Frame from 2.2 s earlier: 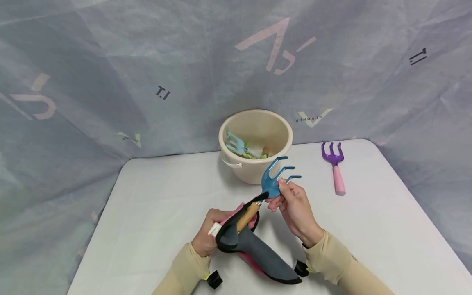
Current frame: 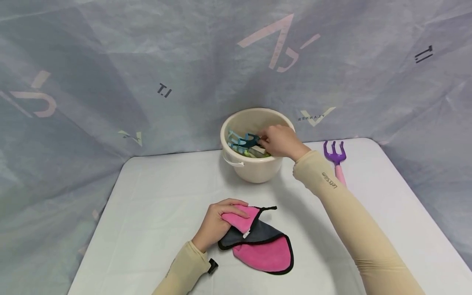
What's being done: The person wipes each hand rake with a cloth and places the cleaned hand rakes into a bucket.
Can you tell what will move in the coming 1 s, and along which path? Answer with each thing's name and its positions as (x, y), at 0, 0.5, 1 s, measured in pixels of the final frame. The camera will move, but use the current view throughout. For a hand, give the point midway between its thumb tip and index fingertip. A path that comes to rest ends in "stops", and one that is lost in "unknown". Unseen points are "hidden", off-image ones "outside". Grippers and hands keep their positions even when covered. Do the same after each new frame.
right hand: (258, 139) (275, 126) unknown

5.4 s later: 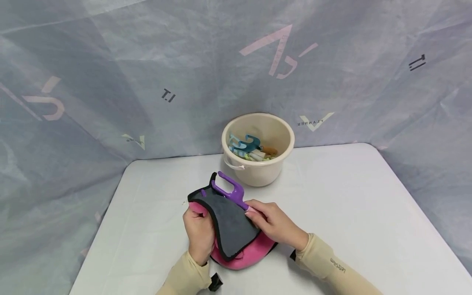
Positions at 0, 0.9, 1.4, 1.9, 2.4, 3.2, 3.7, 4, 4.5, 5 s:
purple hand rake with pink handle: (241, 202) (242, 207) (244, 208) (247, 195) (232, 211) (235, 216) (237, 214) (239, 206) hidden hidden
pink and gray cloth: (231, 227) hidden hidden (227, 213) (223, 224) (220, 231) (218, 231) (190, 216) (218, 218) (222, 220)
right hand: (244, 213) (246, 217) (248, 216) (250, 205) (236, 220) (238, 223) (240, 219) (246, 210) (248, 217) (250, 213)

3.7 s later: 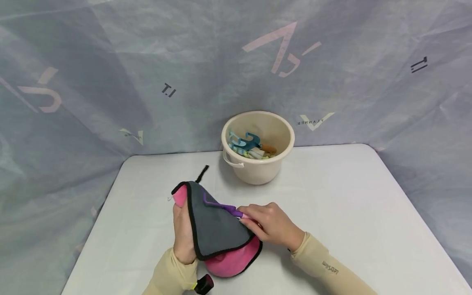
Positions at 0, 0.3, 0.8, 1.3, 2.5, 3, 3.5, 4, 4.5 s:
purple hand rake with pink handle: (236, 212) (239, 204) hidden hidden (252, 215) (253, 217) (260, 223) (265, 224) (265, 205)
pink and gray cloth: (218, 229) (190, 214) (218, 216) (222, 218) (220, 226) (222, 228) (227, 241) (228, 243) (226, 225)
left hand: (190, 195) (166, 190) (217, 196) (236, 208) (228, 219) (222, 220) (214, 222) (211, 212) (196, 187)
right hand: (240, 217) (245, 209) (247, 215) (250, 212) (252, 218) (254, 220) (255, 228) (257, 229) (265, 212)

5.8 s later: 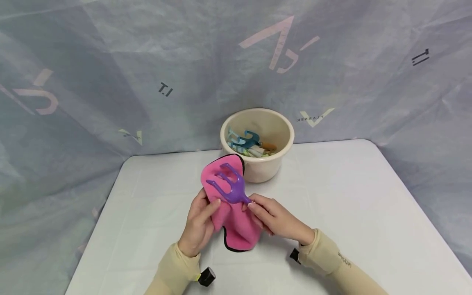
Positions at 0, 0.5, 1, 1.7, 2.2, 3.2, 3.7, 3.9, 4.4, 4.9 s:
purple hand rake with pink handle: (243, 197) (245, 196) (239, 200) (237, 201) (246, 191) (244, 198) (245, 201) (242, 206) (243, 205) (248, 211)
pink and gray cloth: (232, 210) (231, 213) (233, 222) (224, 221) (186, 190) (208, 199) (209, 201) (217, 201) (217, 199) (227, 198)
left hand: (223, 193) (221, 197) (223, 198) (206, 195) (180, 186) (216, 200) (217, 201) (226, 201) (220, 194) (243, 205)

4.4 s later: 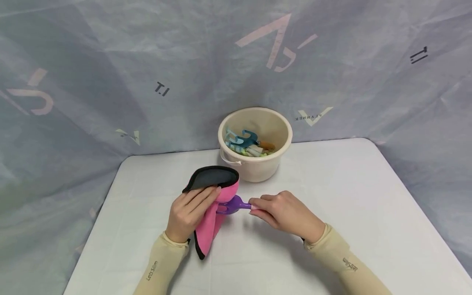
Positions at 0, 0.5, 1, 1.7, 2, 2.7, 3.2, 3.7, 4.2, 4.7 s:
purple hand rake with pink handle: (240, 205) (245, 211) (246, 187) (237, 198) (236, 201) (256, 200) (250, 205) (255, 196) (261, 192) (264, 194)
pink and gray cloth: (214, 199) (224, 198) (218, 199) (238, 230) (234, 232) (244, 240) (247, 242) (242, 230) (239, 244) (241, 241)
left hand: (217, 195) (240, 205) (235, 207) (233, 201) (230, 203) (252, 212) (253, 214) (249, 212) (248, 219) (239, 239)
right hand: (251, 212) (251, 217) (251, 202) (241, 209) (242, 211) (268, 193) (264, 200) (273, 191) (278, 185) (280, 184)

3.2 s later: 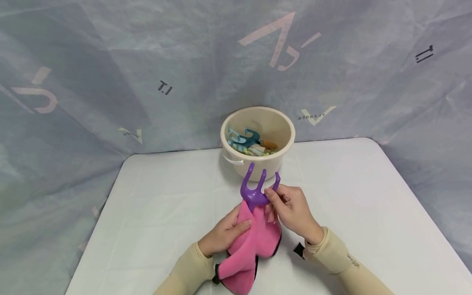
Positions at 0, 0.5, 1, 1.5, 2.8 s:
purple hand rake with pink handle: (252, 204) (257, 195) (263, 192) (267, 193) (300, 141)
pink and gray cloth: (249, 242) (245, 230) (242, 244) (243, 241) (225, 192)
left hand: (255, 213) (252, 212) (251, 219) (241, 238) (215, 189)
right hand: (267, 200) (276, 191) (281, 185) (283, 184) (315, 144)

